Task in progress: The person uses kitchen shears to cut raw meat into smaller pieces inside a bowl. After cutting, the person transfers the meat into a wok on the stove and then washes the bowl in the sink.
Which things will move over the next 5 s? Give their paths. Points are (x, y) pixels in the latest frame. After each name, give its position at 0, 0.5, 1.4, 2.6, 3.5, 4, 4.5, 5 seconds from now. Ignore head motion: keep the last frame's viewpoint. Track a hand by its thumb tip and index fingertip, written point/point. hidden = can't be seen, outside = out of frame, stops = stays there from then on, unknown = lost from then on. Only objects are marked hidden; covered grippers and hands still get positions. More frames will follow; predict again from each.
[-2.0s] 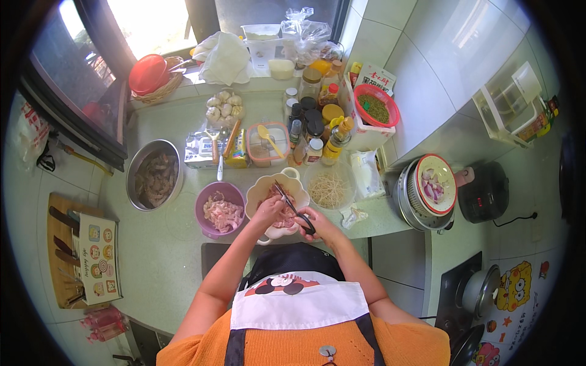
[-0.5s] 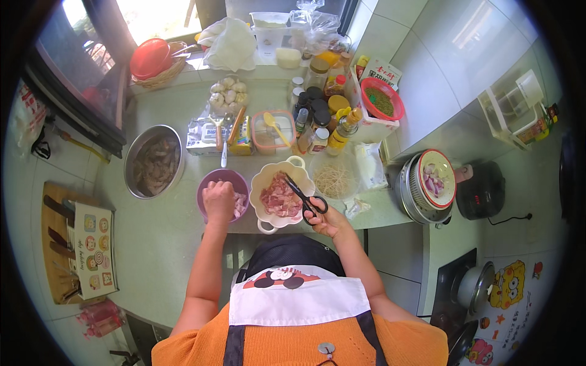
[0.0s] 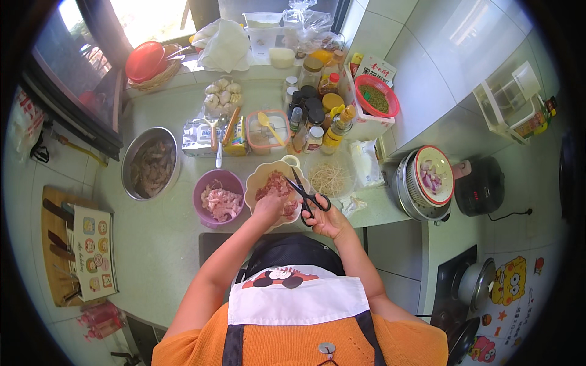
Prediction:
black kitchen shears: (305, 196) (305, 196) (301, 197) (307, 194) (299, 195) (285, 203) (300, 209) (301, 210)
piece of raw meat: hidden hidden hidden hidden (272, 178) (260, 184) (259, 184) (267, 183)
left hand: (284, 206)/(284, 200) (290, 205)/(287, 196) (256, 189)/(259, 177) (288, 210)/(291, 202) (265, 173)/(273, 171) (258, 177)/(263, 172) (259, 181)/(261, 174) (264, 180)/(264, 175)
right hand: (318, 194)/(301, 200) (318, 194)/(302, 200) (315, 194)/(300, 201) (322, 192)/(303, 198) (317, 191)/(299, 199) (295, 196)/(285, 205) (301, 215)/(300, 211) (308, 216)/(301, 214)

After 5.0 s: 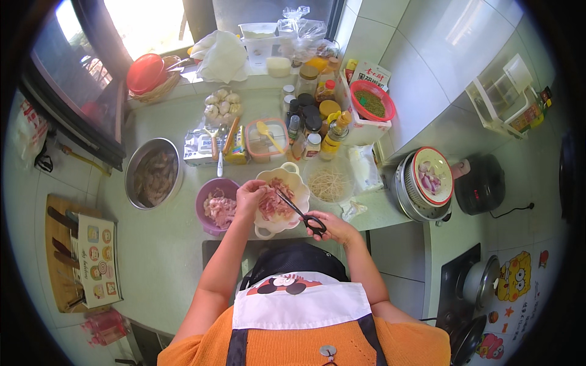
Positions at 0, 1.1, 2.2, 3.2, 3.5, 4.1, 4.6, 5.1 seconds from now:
black kitchen shears: (301, 215) (301, 208) (297, 209) (295, 212) (292, 209) (290, 209) (291, 206) (297, 202)
piece of raw meat: (268, 190) (279, 187) (284, 199) (282, 202) (281, 201) (281, 202) (287, 211) hidden
left hand: (265, 187)/(264, 183) (277, 185)/(276, 182) (283, 196)/(282, 194) (279, 194)/(277, 193) (279, 196)/(278, 194) (280, 197)/(280, 198) (285, 203)/(284, 202) (227, 198)/(227, 196)
right hand: (309, 221)/(302, 219) (311, 215)/(302, 212) (296, 219)/(297, 213) (292, 221)/(293, 217) (290, 218)/(291, 215) (288, 222)/(292, 214) (287, 215)/(290, 212) (298, 209)/(298, 210)

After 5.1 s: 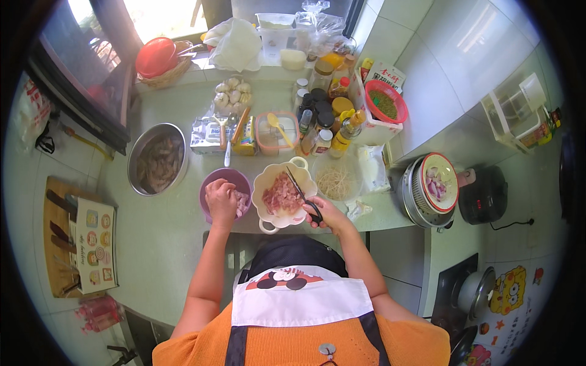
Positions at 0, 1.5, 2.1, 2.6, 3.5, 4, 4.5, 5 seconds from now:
left hand: (232, 190)/(233, 187) (247, 197)/(250, 194) (288, 199)/(289, 187) (280, 185)/(288, 171) (273, 179)/(276, 162) (278, 178)/(279, 168) (280, 181)/(278, 172) (281, 179)/(281, 172)

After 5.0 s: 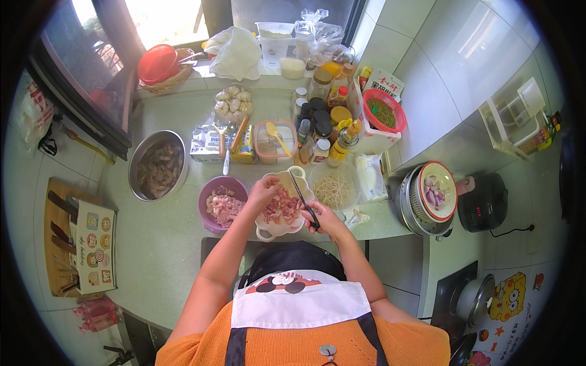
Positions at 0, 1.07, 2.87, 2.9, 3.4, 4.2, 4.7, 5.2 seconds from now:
black kitchen shears: (304, 203) (304, 201) (302, 204) (302, 204) (305, 204) (292, 212) stops
piece of raw meat: hidden (269, 185) (257, 203) (257, 203) (277, 191) stops
left hand: (278, 187)/(278, 181) (260, 178)/(270, 174) (255, 196)/(259, 196) (255, 196)/(259, 196) (277, 187)/(277, 187) (267, 188)/(269, 187) (267, 189)/(269, 188) (269, 194)/(271, 193)
right hand: (302, 212)/(302, 210) (303, 210)/(302, 209) (300, 213)/(300, 210) (300, 213)/(300, 210) (304, 214)/(303, 212) (295, 213)/(291, 220) (291, 214)/(289, 219) (288, 217)/(290, 221)

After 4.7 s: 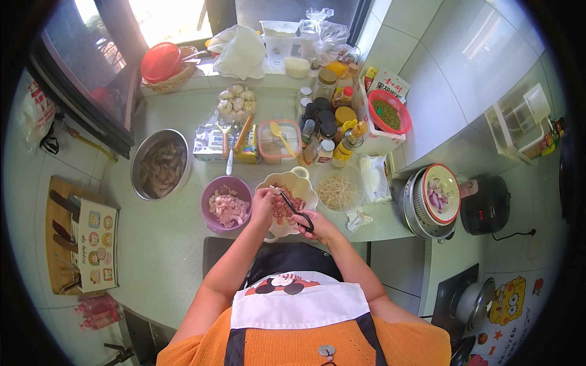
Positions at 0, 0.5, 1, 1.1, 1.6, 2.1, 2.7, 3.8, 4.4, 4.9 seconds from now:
black kitchen shears: (294, 210) (293, 212) (292, 217) (293, 217) (295, 215) (300, 209) (310, 204) stops
piece of raw meat: (276, 192) (276, 194) (275, 194) (276, 194) (281, 207) (245, 199) hidden hidden hidden hidden
left hand: (270, 189)/(272, 189) (273, 194)/(274, 193) (274, 193)/(271, 191) (276, 194)/(275, 192) (279, 200)/(279, 200) (245, 201)/(245, 199) (289, 209)/(285, 189) (279, 191)/(278, 174) (282, 205)/(288, 194) (294, 229)/(290, 228)
right hand: (294, 215)/(292, 220) (291, 217)/(293, 222) (290, 227)/(291, 224) (290, 227)/(292, 224) (293, 222)/(294, 224) (298, 215)/(298, 218) (310, 212)/(308, 214) stops

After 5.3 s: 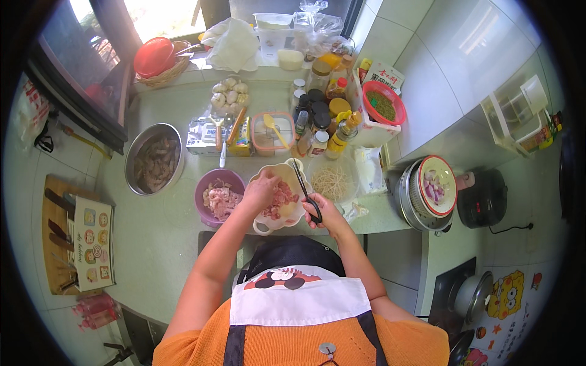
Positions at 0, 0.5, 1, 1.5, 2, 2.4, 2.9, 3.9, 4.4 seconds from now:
black kitchen shears: (307, 196) (304, 197) (308, 196) (300, 206) (299, 209) (300, 210) (296, 211) (294, 205) (300, 198)
piece of raw meat: hidden hidden hidden (271, 173) (268, 171) (267, 172) (268, 176) (276, 183) (275, 184)
left hand: (273, 190)/(278, 180) (274, 197)/(276, 188) (279, 173)/(283, 170) (269, 168)/(275, 169) (268, 167)/(273, 165) (267, 167)/(272, 165) (268, 170)/(274, 168) (275, 180)/(285, 180) (274, 186)/(281, 185)
right hand: (304, 204)/(303, 203) (302, 206)/(302, 205) (305, 205)/(305, 203) (301, 214)/(300, 216) (304, 214)/(298, 221) (305, 216)/(299, 221) (299, 218)/(294, 222) (296, 213)/(293, 215) (300, 206)/(299, 209)

